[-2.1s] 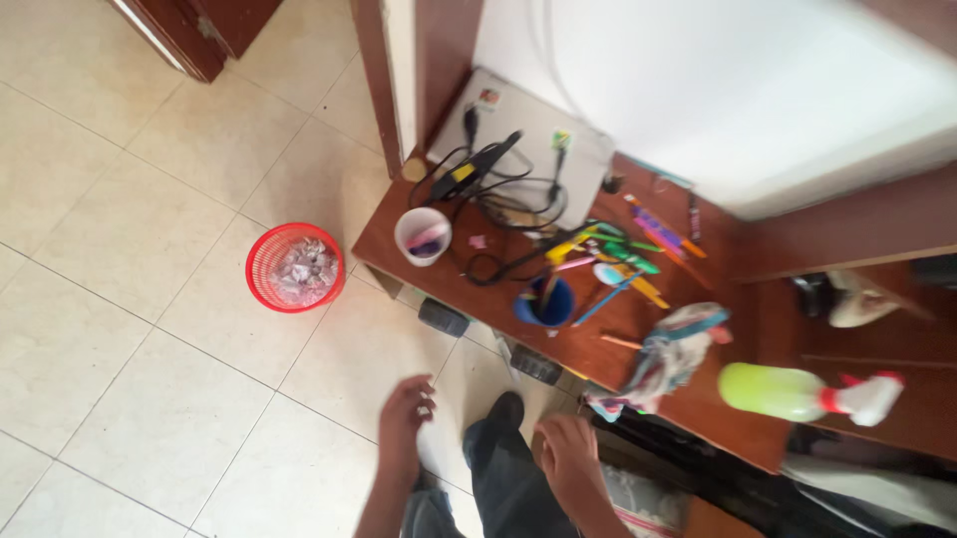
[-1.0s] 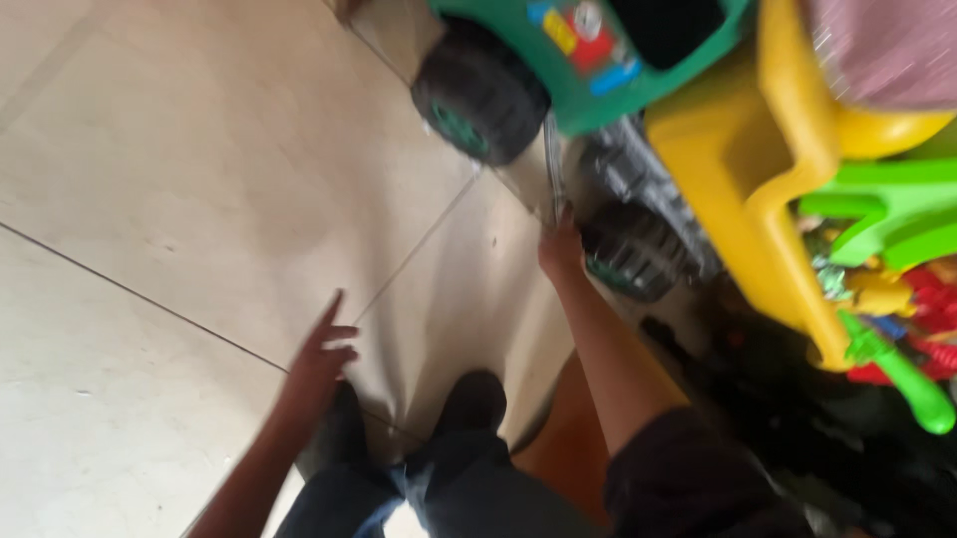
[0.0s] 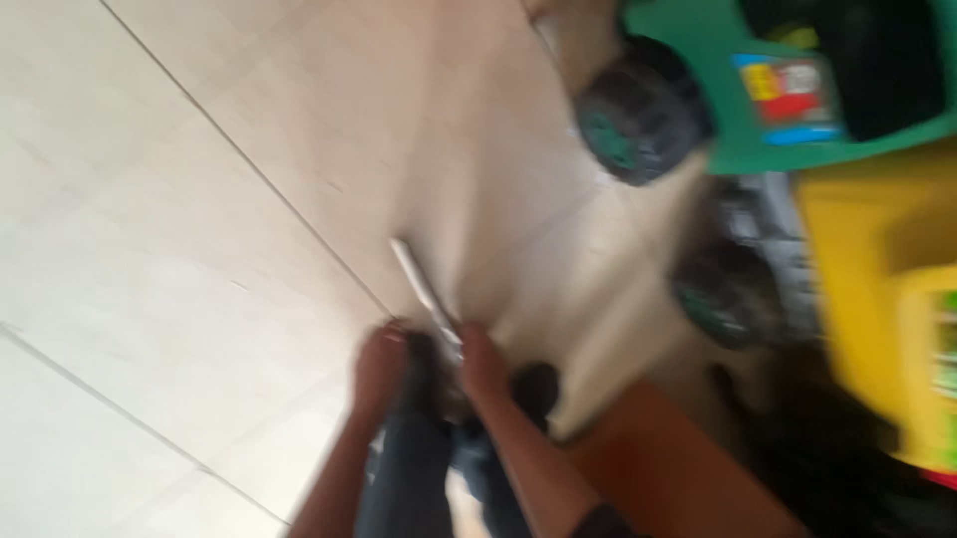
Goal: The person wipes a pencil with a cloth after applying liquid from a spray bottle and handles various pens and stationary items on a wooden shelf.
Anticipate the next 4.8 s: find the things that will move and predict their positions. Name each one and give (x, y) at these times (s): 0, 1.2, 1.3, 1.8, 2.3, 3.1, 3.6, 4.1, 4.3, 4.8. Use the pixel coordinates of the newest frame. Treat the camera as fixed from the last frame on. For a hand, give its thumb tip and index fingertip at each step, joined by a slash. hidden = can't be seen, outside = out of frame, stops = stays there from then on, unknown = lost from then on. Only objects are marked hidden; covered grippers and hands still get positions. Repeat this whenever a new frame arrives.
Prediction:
metal ruler: (428, 296) (419, 521) (440, 531) outside hidden hidden hidden hidden hidden hidden
left hand: (388, 336)/(391, 323) (423, 419)/(419, 390) (445, 455)/(438, 419) outside unknown
right hand: (465, 340)/(464, 337) (450, 435)/(448, 411) (468, 481)/(467, 454) outside unknown

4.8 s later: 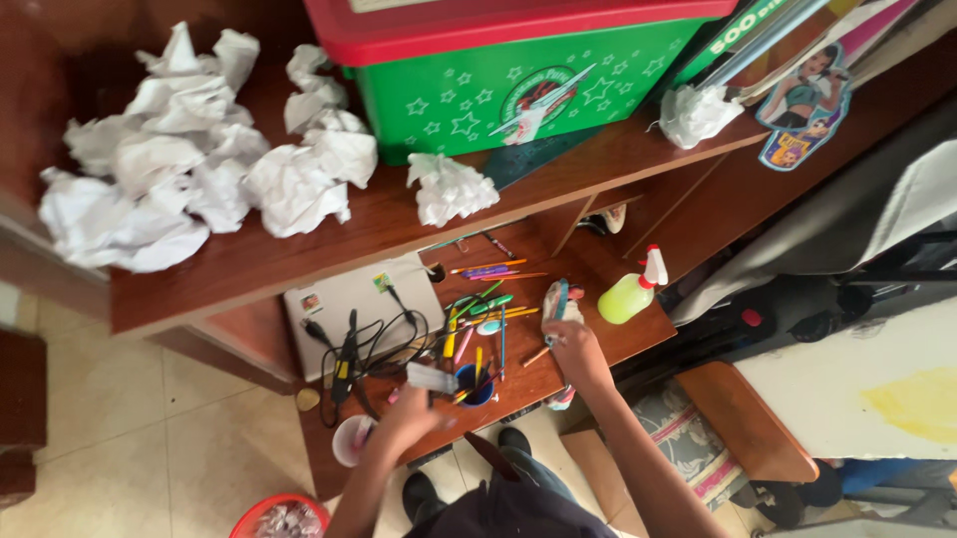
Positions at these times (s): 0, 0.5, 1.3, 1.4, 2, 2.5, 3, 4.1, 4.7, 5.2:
short orange pencil: (535, 357) (531, 363) (573, 338) (562, 334) (591, 293) (574, 300) hidden (591, 303) (605, 287) (615, 298)
patterned cloth: (562, 317) (574, 330) (574, 330) (574, 330) (574, 330) (574, 330) (574, 330) (596, 319) (602, 319) (608, 322)
yellow-green spray bottle: (630, 294) (630, 294) (630, 294) (630, 294) (658, 345) (643, 325) (603, 311) (633, 298) stops
left hand: (454, 421)/(446, 369) (523, 418)/(517, 423) (573, 351)/(567, 361) (570, 336)/(573, 352) (601, 306)/(606, 303) (581, 313)/(571, 296) (551, 346)/(555, 357) (611, 323)/(598, 344) (628, 328)/(630, 343) (624, 297)/(626, 304)
right hand: (557, 341)/(543, 325) (539, 355)/(530, 349) (643, 336)/(643, 330) (651, 301)/(655, 279) (637, 331)/(631, 325) (640, 303)/(635, 300) (601, 322)/(628, 287) (611, 295)/(591, 297) (606, 300)/(593, 302) (611, 320)/(600, 316)

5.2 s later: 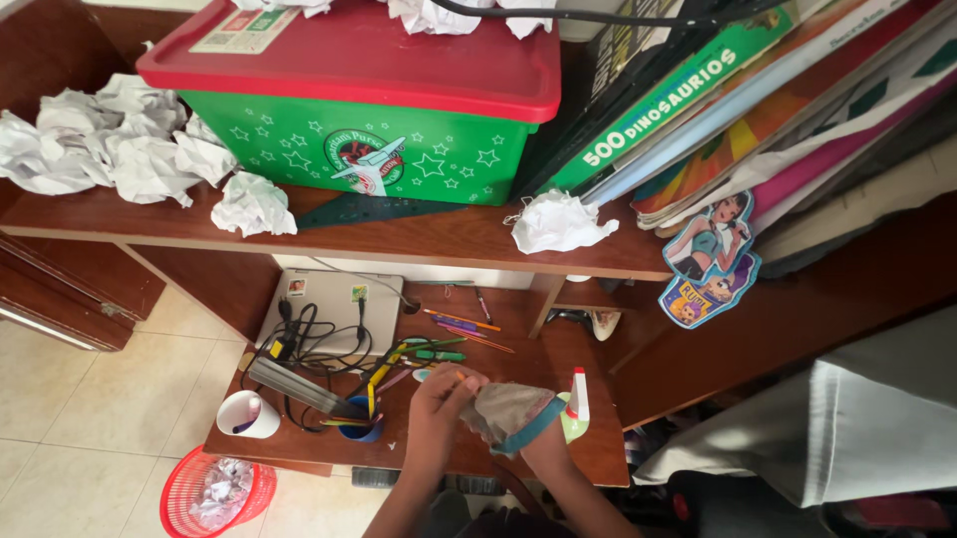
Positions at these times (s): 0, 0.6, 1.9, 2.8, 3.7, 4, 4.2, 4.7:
short orange pencil: (467, 380) (458, 404) (205, 396) hidden (249, 401) stops
patterned cloth: (511, 414) (495, 400) (508, 393) stops
yellow-green spray bottle: (573, 411) (573, 411) (573, 411) (573, 411) (573, 411) (573, 411) (573, 411) (550, 394)
blue pencil: (425, 392) (425, 392) (425, 392) (425, 392) (437, 415) (441, 361) (479, 377) (508, 370)
left hand: (472, 382)/(479, 393) (470, 418)/(467, 379) (216, 395)/(210, 387) (204, 379)/(206, 373) (353, 378)/(358, 363) (437, 388)/(435, 358) (474, 392)/(471, 386) (499, 378)/(507, 378)
right hand: (507, 412)/(499, 402) (505, 407)/(502, 394) (303, 429)/(306, 441) (283, 427)/(285, 431) (433, 408)/(441, 402) (438, 402)/(444, 387) (476, 420)/(478, 407) (533, 397)/(543, 362)

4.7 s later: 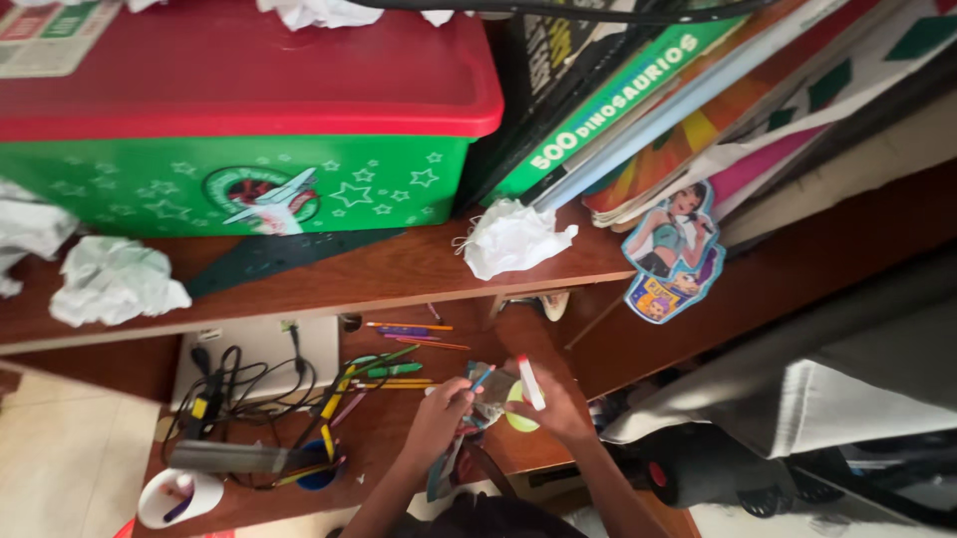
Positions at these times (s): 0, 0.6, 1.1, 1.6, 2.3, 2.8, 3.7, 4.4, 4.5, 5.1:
yellow-green spray bottle: (525, 400) (535, 399) (535, 399) (535, 399) (535, 399) (535, 399) (481, 425) (393, 473) (391, 481) outside
blue pencil: (477, 386) (452, 426) (438, 419) (423, 412) (450, 454) (437, 401) (411, 374) (356, 402) (360, 403) (363, 409)
left hand: (469, 395)/(477, 392) (457, 437)/(449, 438) (452, 527)/(437, 504) (441, 434)/(423, 442) (454, 476)/(453, 468) (432, 406)/(448, 394) (413, 395)/(422, 381) (355, 417)/(362, 389) (354, 420)/(359, 396) (360, 419)/(369, 395)
right hand: (508, 408)/(512, 368) (551, 443)/(567, 445) (478, 519)/(472, 515) (487, 479)/(468, 489) (495, 506)/(488, 499) (540, 471)/(534, 469) (466, 397)/(465, 387) (372, 431)/(376, 424) (366, 438)/(375, 433) (361, 484)/(375, 478)

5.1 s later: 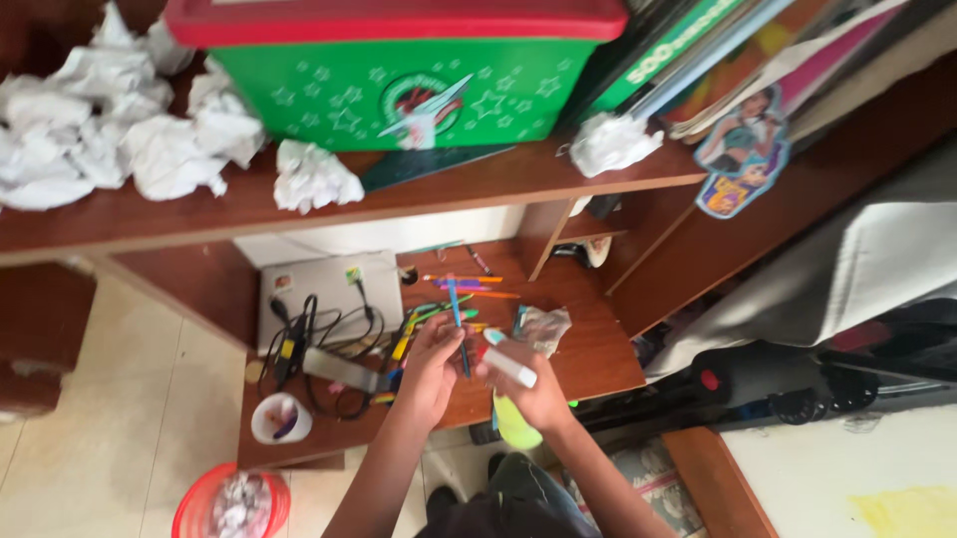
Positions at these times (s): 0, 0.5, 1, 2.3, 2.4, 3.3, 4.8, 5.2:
patterned cloth: (541, 332) (541, 332) (541, 332) (608, 310) (614, 312) (569, 322) (535, 325) (539, 325)
yellow-green spray bottle: (514, 407) (572, 370) (610, 341) stops
blue pencil: (458, 323) (461, 329) (505, 340) hidden hidden (552, 306) (488, 290) (465, 334)
left hand: (457, 330)/(459, 313) (477, 348)/(471, 343) (510, 367)/(498, 360) (545, 352)/(543, 344) (550, 347)/(547, 340) (547, 343)/(549, 345) (478, 253)/(491, 254) (437, 328)/(438, 319)
right hand: (476, 370)/(482, 370) (559, 350)/(579, 334) (584, 375)/(586, 373) (584, 299)/(566, 296) (588, 313)/(570, 301) (558, 309)/(540, 313) (524, 332)/(508, 333) (536, 337)/(533, 338)

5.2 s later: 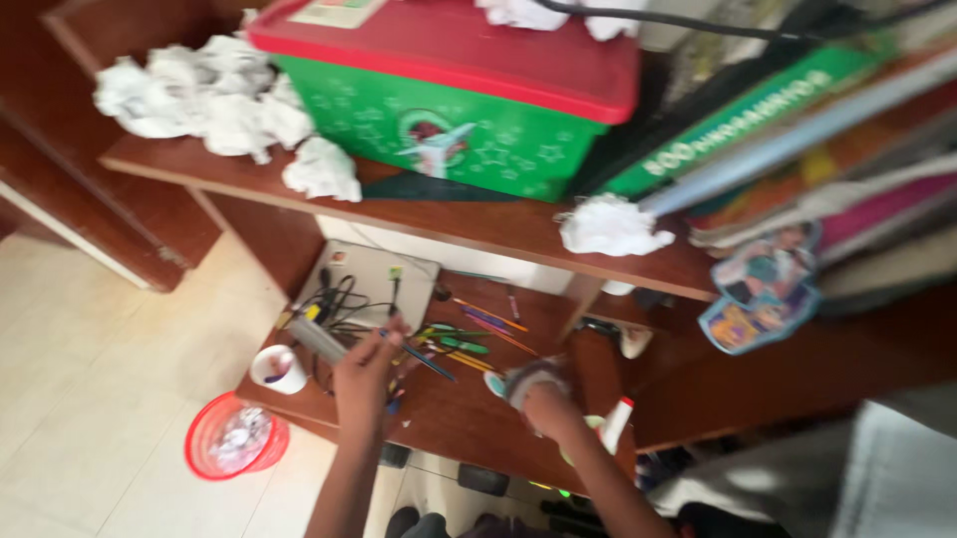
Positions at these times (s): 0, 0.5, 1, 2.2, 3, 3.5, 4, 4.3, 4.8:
yellow-green spray bottle: (604, 430) (604, 430) (604, 430) (604, 430) (577, 420) (553, 436) (539, 429) (534, 416) (539, 414)
blue pencil: (419, 356) (268, 353) hidden hidden hidden hidden hidden hidden hidden
pink pen: (412, 361) (412, 361) (412, 361) (440, 364) (517, 376) (522, 360) (512, 327) (510, 333) (495, 350)
left hand: (393, 338)/(402, 331) (264, 354)/(259, 353) (345, 376)/(345, 373) (407, 385)/(423, 369) (497, 387)/(506, 378) (509, 374)/(521, 366) (498, 343)/(520, 336) (500, 348)/(510, 333) (492, 365)/(494, 349)
right hand: (525, 393)/(524, 393) (406, 348)/(404, 344) (440, 346)/(439, 341) (435, 373)/(443, 361) (561, 424)/(600, 393) (555, 421)/(551, 402) (523, 388)/(526, 383) (520, 379)/(522, 379) (523, 379)/(525, 379)

